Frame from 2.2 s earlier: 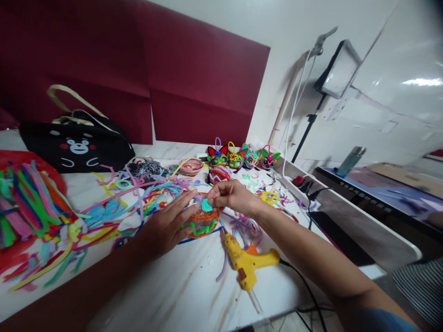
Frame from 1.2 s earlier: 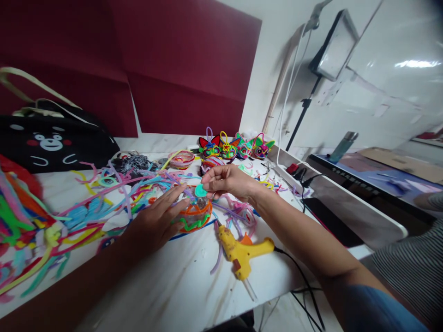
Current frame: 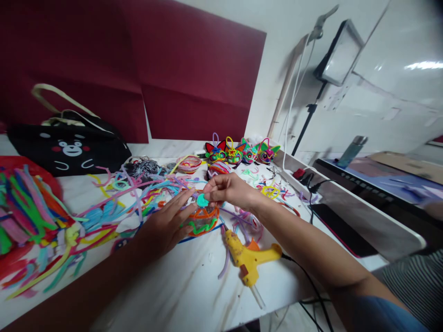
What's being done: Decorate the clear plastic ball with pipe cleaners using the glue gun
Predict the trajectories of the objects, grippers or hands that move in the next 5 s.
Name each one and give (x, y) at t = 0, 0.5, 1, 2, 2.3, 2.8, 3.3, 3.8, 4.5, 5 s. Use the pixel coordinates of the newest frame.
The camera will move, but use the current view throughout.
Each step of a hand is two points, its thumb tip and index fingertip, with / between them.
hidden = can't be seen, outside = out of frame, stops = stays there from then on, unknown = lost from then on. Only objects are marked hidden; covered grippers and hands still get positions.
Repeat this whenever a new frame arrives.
teal pipe cleaner spiral: (203, 200) (201, 201) (202, 201) (201, 201) (200, 200) (215, 193) (240, 212) hidden hidden hidden
right hand: (203, 202)/(205, 195) (205, 201)/(205, 198) (207, 200)/(205, 199) (208, 199)/(204, 200) (201, 202)/(202, 202) (216, 192)/(217, 197) (245, 207)/(241, 210) (267, 263)/(249, 248) (256, 265)/(248, 248) (257, 261)/(246, 245)

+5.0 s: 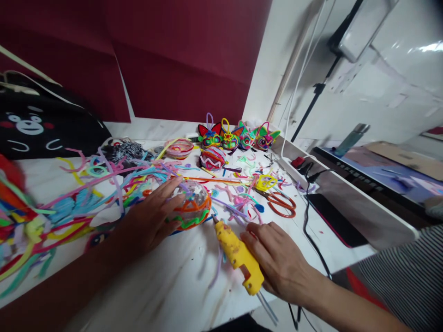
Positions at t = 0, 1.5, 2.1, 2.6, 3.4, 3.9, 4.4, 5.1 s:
yellow hot glue gun: (241, 257) (238, 216) (230, 218) stops
right hand: (251, 259)/(240, 241) (236, 232)/(239, 237) (228, 231)/(232, 235) (227, 231)/(229, 234) (227, 230)/(231, 235) (227, 232)/(228, 234) stops

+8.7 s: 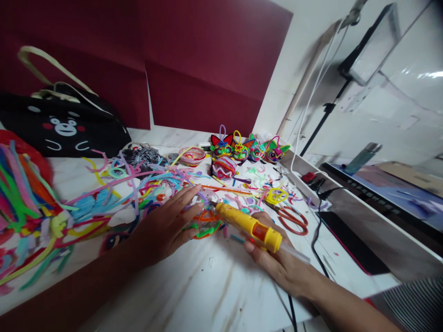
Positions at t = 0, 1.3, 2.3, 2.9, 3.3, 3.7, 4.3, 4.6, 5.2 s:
yellow hot glue gun: (251, 228) (246, 224) (253, 216) (247, 295) (237, 281) (237, 287) stops
blue pipe cleaner spiral: hidden hidden hidden (274, 221) (274, 221) (273, 220) (271, 220) (273, 211) (215, 205)
right hand: (248, 244)/(243, 245) (246, 241)/(240, 242) (251, 237)/(252, 242) (260, 310)/(249, 288) (251, 302)/(237, 265) (258, 260)/(249, 245) (274, 221)/(269, 222) (270, 209)/(270, 210) (215, 205)/(217, 199)

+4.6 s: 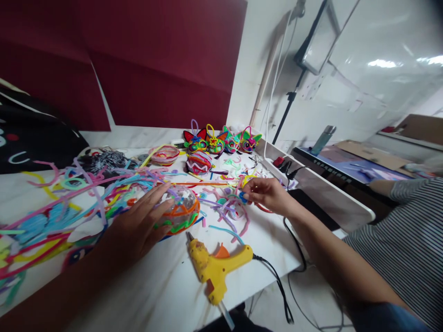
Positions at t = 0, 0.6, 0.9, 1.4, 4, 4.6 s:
blue pipe cleaner spiral: (243, 197) (183, 201) (181, 200) (195, 189) (238, 206) (238, 206)
clear plastic ball with orange and green pipe cleaners: (180, 210) (179, 213) (178, 213) (179, 213) (174, 221) (173, 221)
left hand: (165, 221)/(176, 203) (165, 223)/(173, 206) (164, 223)/(174, 207) (164, 224)/(175, 207) (174, 234)/(179, 206) (173, 232)/(175, 209)
right hand: (241, 196)/(243, 197) (184, 201)/(187, 195) (183, 199)/(183, 195) (190, 187)/(194, 190) unknown

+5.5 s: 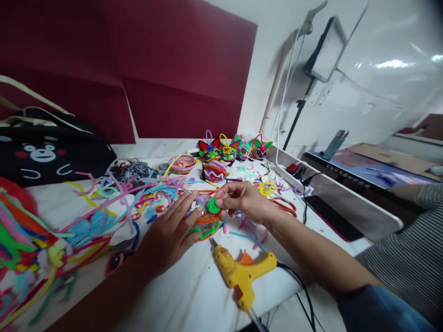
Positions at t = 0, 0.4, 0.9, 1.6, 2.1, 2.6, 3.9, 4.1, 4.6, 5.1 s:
green pipe cleaner spiral: (214, 206) (210, 205) (215, 205) (209, 206) (207, 206) (206, 208) (203, 207) (202, 206) (201, 204) hidden
right hand: (212, 209)/(216, 200) (207, 208)/(214, 200) (214, 205)/(214, 200) (215, 201)/(205, 203) (214, 201)/(203, 204) (211, 203)/(202, 207) (207, 206)/(196, 208) (206, 208)/(197, 211) stops

